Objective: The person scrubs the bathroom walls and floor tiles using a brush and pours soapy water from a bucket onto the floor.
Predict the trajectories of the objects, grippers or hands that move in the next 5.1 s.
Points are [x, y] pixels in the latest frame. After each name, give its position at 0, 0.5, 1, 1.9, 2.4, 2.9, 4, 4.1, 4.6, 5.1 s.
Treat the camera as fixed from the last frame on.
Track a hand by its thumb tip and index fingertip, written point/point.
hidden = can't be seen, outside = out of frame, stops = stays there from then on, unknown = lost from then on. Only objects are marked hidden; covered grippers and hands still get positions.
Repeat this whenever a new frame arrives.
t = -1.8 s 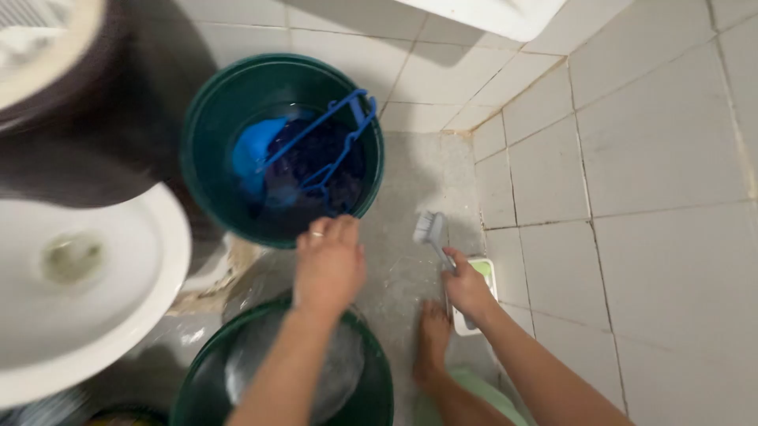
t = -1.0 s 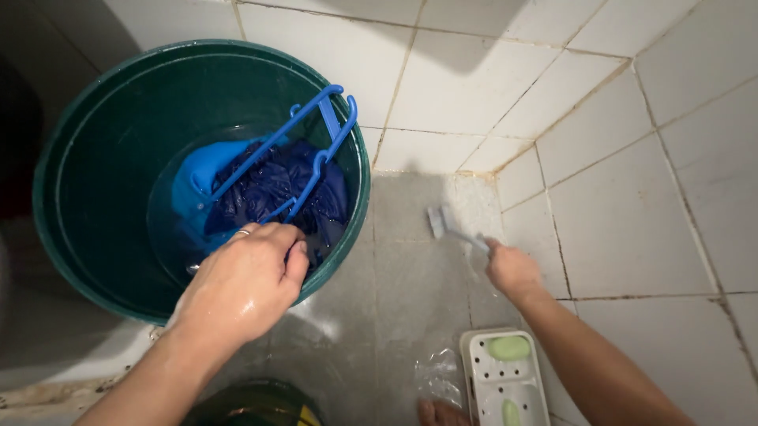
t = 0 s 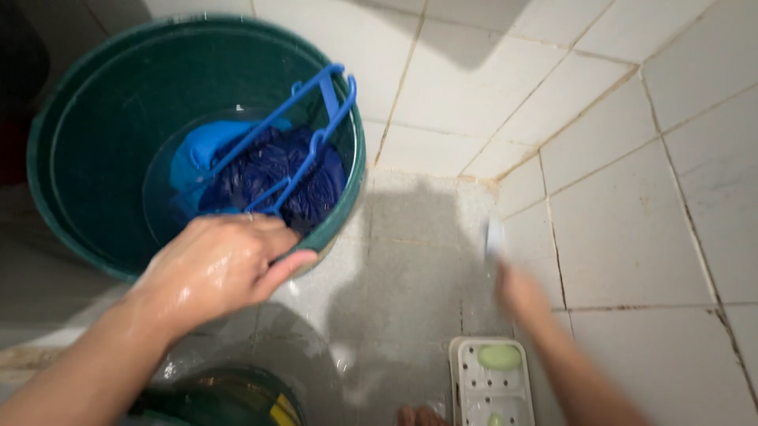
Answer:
grey long-handled scrub brush: [496, 251] [511, 288] [506, 286] [534, 279] [607, 210] [667, 169] [451, 356] [602, 286] [643, 218] [545, 263]
green bucket of soapy water: [219, 402] [219, 402] [219, 402] [219, 402] outside outside outside outside outside outside
left hand: [311, 260]/[290, 254] [316, 255]/[288, 257] [305, 254]/[273, 264] [54, 423]/outside [366, 376]/[359, 364] outside outside/[62, 415] [161, 420]/[91, 404] [159, 402]/[111, 382] [152, 417]/[104, 372]
right hand: [503, 269]/[498, 253] [520, 308]/[515, 286] [505, 305]/[498, 300] [519, 301]/[521, 291] [596, 240]/[581, 247] [638, 211]/[627, 225] [482, 410]/[470, 392] [596, 322]/[583, 309] [604, 271]/[609, 255] [523, 282]/[519, 287]

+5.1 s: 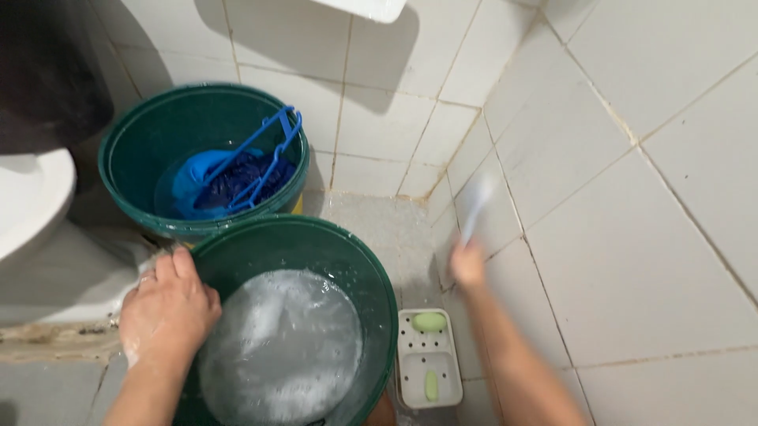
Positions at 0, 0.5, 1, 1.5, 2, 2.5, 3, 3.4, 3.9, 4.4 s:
grey long-handled scrub brush: [471, 220] [473, 273] [456, 287] [459, 270] [466, 231] [529, 240] [505, 254] [528, 212] [525, 205] [516, 168]
left hand: [202, 288]/[177, 258] [208, 285]/[184, 257] [226, 278]/[192, 247] [333, 252]/[332, 210] [338, 256]/[341, 209] [338, 255]/[341, 206] [338, 256]/[339, 206] [337, 255]/[337, 205] [336, 254]/[335, 204] [332, 256]/[331, 207]
right hand: [458, 236]/[457, 241] [461, 292]/[465, 291] [449, 307]/[457, 309] [451, 287]/[450, 297] [458, 253]/[456, 265] [506, 277]/[501, 276] [484, 283]/[484, 293] [507, 250]/[501, 261] [511, 237]/[503, 246] [501, 199]/[492, 211]

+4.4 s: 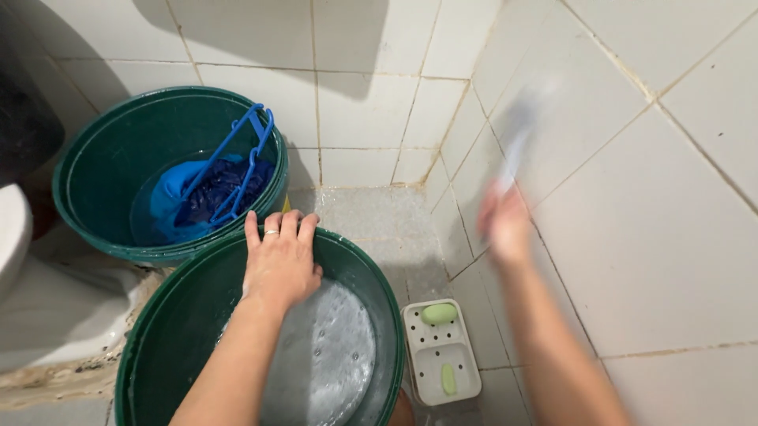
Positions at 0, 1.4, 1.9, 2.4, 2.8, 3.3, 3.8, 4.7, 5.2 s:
grey long-handled scrub brush: [514, 156] [393, 169] [301, 333] [409, 46] [391, 151] [408, 157] [418, 128] [389, 169] [384, 172]
green bucket of soapy water: [263, 341] [288, 340] [299, 342] [303, 310] stops
left hand: [316, 269]/[312, 215] [197, 284]/[208, 256] [168, 317]/[190, 283] [204, 212]/[205, 197] [280, 211]/[252, 195] [262, 196]/[259, 200] stops
right hand: [499, 192]/[490, 205] [403, 196]/[401, 195] [329, 337]/[338, 331] [440, 76]/[445, 91] [412, 166]/[418, 170] [420, 179]/[422, 190] [428, 150]/[423, 169] [398, 178]/[399, 190] [394, 181]/[399, 184]

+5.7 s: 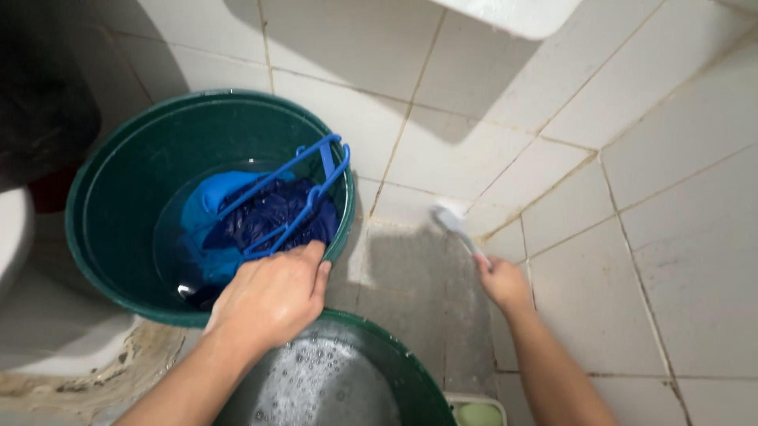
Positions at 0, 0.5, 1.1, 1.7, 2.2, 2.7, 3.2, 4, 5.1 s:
grey long-handled scrub brush: [464, 237] [483, 213] [448, 203] [450, 148] [416, 128] [384, 192] [421, 194] [602, 90] [576, 136]
left hand: [325, 265]/[312, 267] [329, 263]/[317, 266] [324, 263]/[312, 265] [318, 265]/[307, 267] [322, 266]/[312, 268] [322, 268]/[312, 268] [324, 265]/[315, 265] [320, 262]/[319, 240] [313, 260]/[312, 231]
right hand: [475, 246]/[488, 261] [496, 239]/[497, 257] [473, 226]/[472, 233] [472, 172]/[475, 192] [445, 149]/[445, 169] [416, 201]/[425, 211] [444, 207]/[455, 219] [582, 145]/[557, 163] [557, 174]/[525, 190]

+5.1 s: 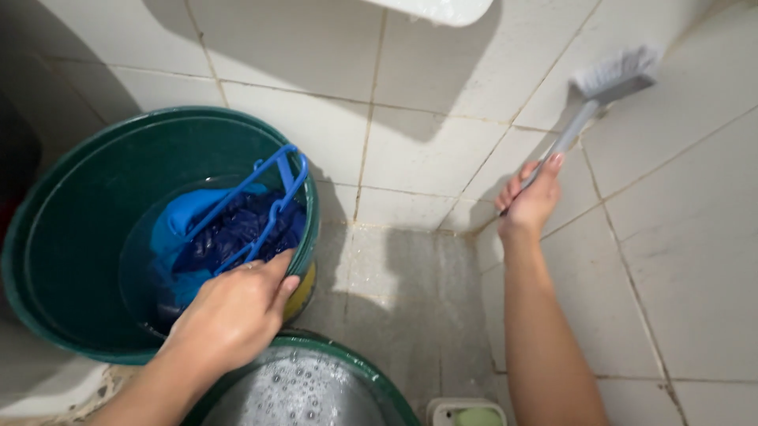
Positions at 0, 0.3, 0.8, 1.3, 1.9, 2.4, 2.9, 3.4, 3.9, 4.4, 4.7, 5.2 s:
grey long-handled scrub brush: [576, 125] [492, 239] [439, 231] [445, 208] [421, 231] [362, 246] [475, 321] [492, 325] [489, 298] [398, 266] [458, 261] [408, 244]
left hand: [294, 281]/[295, 249] [291, 277]/[291, 247] [295, 278]/[294, 247] [295, 276]/[296, 245] [295, 279]/[292, 252] [300, 278]/[296, 259] [309, 265]/[298, 253] [319, 264]/[307, 252] [321, 265]/[311, 253] [324, 270]/[311, 261] [317, 267]/[304, 258] [318, 270]/[303, 262]
right hand: [557, 168]/[524, 186] [491, 254]/[476, 277] [449, 245]/[440, 270] [444, 234]/[442, 241] [428, 264]/[429, 259] [381, 266]/[378, 255] [488, 356]/[486, 337] [500, 359]/[497, 337] [498, 329]/[494, 307] [401, 281]/[394, 259] [452, 286]/[455, 268] [411, 268]/[414, 252]

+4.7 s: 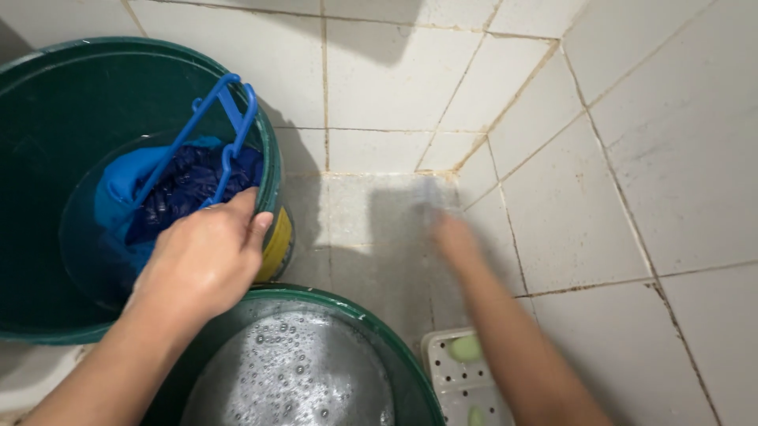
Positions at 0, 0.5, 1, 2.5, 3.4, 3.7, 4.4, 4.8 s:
grey long-handled scrub brush: [431, 204] [378, 192] [324, 209] [625, 205] [551, 130] [491, 225] [489, 184] [484, 178]
green bucket of soapy water: [296, 364] [296, 364] [296, 364] [296, 364] [231, 342] [236, 337] [238, 341] [230, 357]
left hand: [260, 216]/[248, 210] [261, 219]/[247, 214] [263, 213]/[250, 205] [212, 246]/[203, 209] [73, 373]/[60, 300] [76, 371]/[55, 298] [74, 363]/[41, 307] [71, 371]/[42, 300]
right hand: [427, 229]/[429, 211] [384, 216]/[385, 200] [347, 228]/[344, 220] [575, 269]/[566, 269] [521, 178]/[503, 194] [471, 252]/[460, 263] [475, 217]/[468, 232] [467, 211]/[462, 221]

